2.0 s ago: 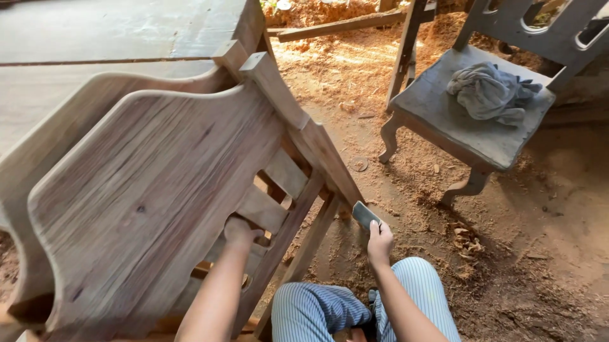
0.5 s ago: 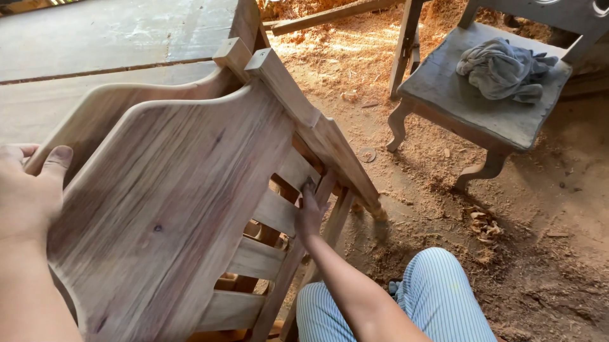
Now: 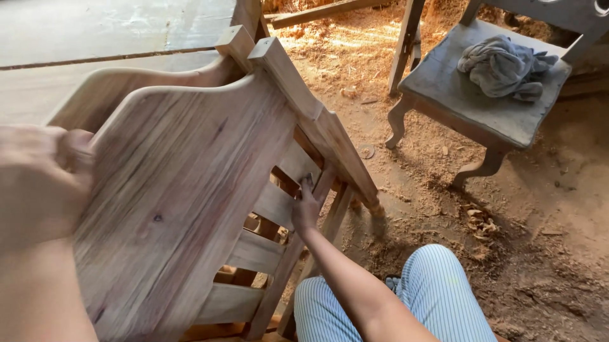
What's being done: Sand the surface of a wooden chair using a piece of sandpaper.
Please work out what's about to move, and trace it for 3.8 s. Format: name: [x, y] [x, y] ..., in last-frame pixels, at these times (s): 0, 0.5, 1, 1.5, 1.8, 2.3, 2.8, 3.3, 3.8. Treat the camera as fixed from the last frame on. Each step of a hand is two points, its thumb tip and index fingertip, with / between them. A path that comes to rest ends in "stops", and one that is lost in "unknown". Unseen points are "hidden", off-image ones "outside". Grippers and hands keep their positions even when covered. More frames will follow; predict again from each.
dark gray folded sandpaper: [305, 182] [301, 167] [291, 152] [289, 147] [290, 143] [283, 152] [275, 162] [284, 156] [284, 146]
left hand: [79, 146]/[57, 149] [107, 141]/[80, 163] [109, 137]/[79, 159] [100, 130]/[67, 149] [103, 113]/[70, 152] [85, 118]/[49, 148] stops
right hand: [301, 199]/[305, 176] [299, 183]/[297, 161] [283, 162]/[287, 142] [281, 159]/[283, 137] [287, 163]/[307, 129] [278, 160]/[283, 140] [283, 183]/[278, 155] [286, 167]/[295, 140] [281, 153]/[305, 122]

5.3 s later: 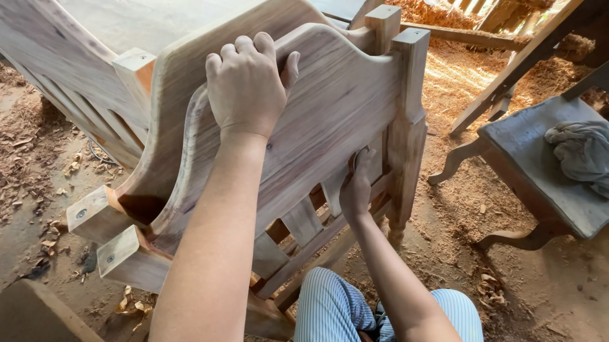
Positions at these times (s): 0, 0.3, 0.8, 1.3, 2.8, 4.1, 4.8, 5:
dark gray folded sandpaper: [355, 160] [368, 151] [393, 140] [376, 159] [372, 179] [362, 189] [344, 187] [335, 177]
left hand: [293, 48]/[255, 60] [293, 49]/[256, 60] [290, 47]/[251, 55] [291, 49]/[253, 59] [288, 49]/[247, 60] [283, 51]/[245, 64] stops
right hand: [354, 173]/[375, 149] [369, 151]/[397, 133] [398, 140]/[410, 125] [369, 171]/[382, 147] [366, 196]/[380, 173] [359, 191]/[366, 175] [337, 192]/[348, 178] [328, 194]/[337, 176]

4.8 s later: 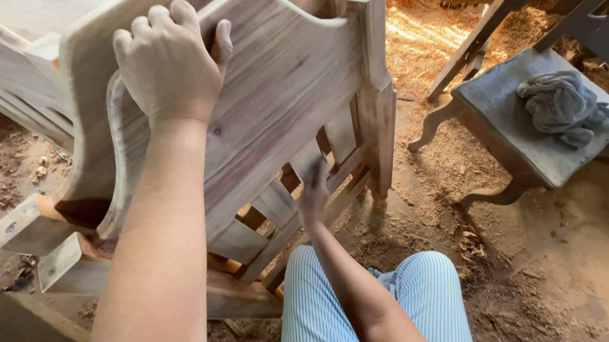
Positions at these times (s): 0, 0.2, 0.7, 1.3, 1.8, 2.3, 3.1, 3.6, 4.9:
dark gray folded sandpaper: [315, 168] [305, 158] [303, 162] [308, 174] [299, 164] [306, 158] [317, 148] [309, 154] [308, 168]
left hand: [214, 17]/[175, 36] [215, 17]/[175, 36] [214, 16]/[177, 30] [212, 14]/[174, 28] [207, 6]/[170, 31] [212, 3]/[174, 28] [215, 1]/[185, 32] [213, 2]/[182, 31] [217, 4]/[192, 35]
right hand: [308, 173]/[319, 158] [299, 177]/[306, 157] [297, 185]/[297, 167] [313, 170]/[317, 167] [304, 152]/[304, 152] [310, 144]/[314, 143] [317, 138]/[313, 142] [308, 142]/[305, 145] [306, 159]/[309, 157]

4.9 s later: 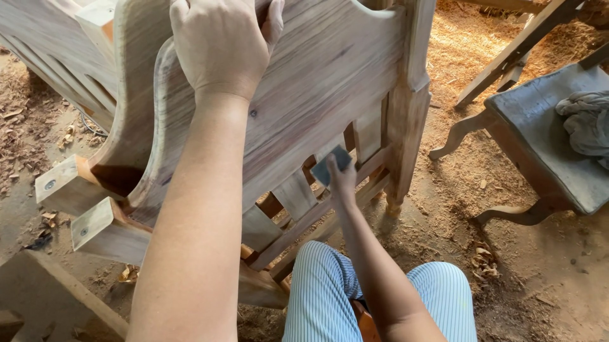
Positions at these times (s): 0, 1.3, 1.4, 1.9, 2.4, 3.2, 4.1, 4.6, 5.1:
dark gray folded sandpaper: [330, 165] [331, 156] [332, 157] [330, 157] [336, 154] [337, 164] [333, 151] [335, 151] [338, 160]
left hand: outside/[246, 22] outside/[237, 10] outside/[243, 15] outside/[248, 17] outside/[248, 15] outside/[242, 20] stops
right hand: [330, 155]/[332, 154] [336, 145]/[333, 147] [336, 142]/[332, 145] [337, 144]/[332, 147] [341, 139]/[337, 142] [338, 154]/[335, 154] [337, 144]/[334, 146] [338, 144]/[333, 147] [340, 152]/[335, 157]

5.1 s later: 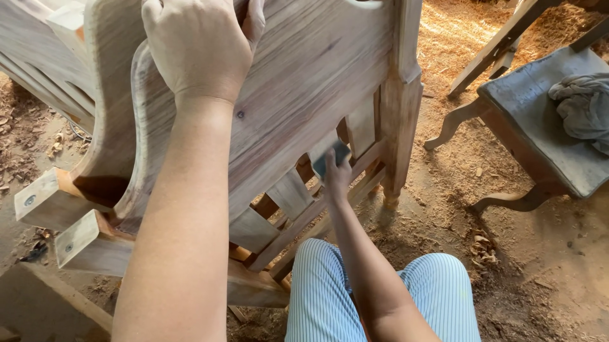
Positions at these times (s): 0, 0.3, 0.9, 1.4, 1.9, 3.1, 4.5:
dark gray folded sandpaper: [330, 159] [335, 170] [337, 172] [328, 157] [342, 157] [336, 181] [284, 183]
right hand: [332, 151]/[326, 155] [335, 162]/[331, 165] [338, 166]/[334, 167] [327, 146]/[322, 153] [342, 153]/[344, 151] [343, 179]/[338, 179] [283, 189]/[279, 185]

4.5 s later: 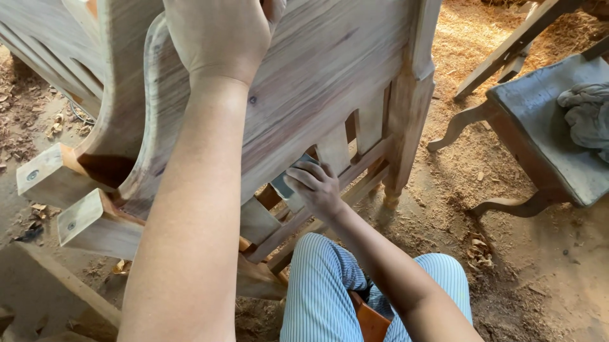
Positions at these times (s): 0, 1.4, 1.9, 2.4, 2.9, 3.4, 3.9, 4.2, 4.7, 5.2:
dark gray folded sandpaper: [291, 178] [297, 195] [299, 193] [293, 188] [307, 201] [303, 198] [298, 192] [305, 198] [307, 207] [282, 198]
right hand: [290, 183]/[286, 179] [284, 230]/[290, 194] [288, 227]/[293, 194] [283, 225]/[289, 188] [296, 238]/[305, 202] [290, 234]/[301, 198] [282, 226]/[295, 192] [284, 213]/[311, 190] [319, 210]/[313, 207] [279, 193]/[288, 193]

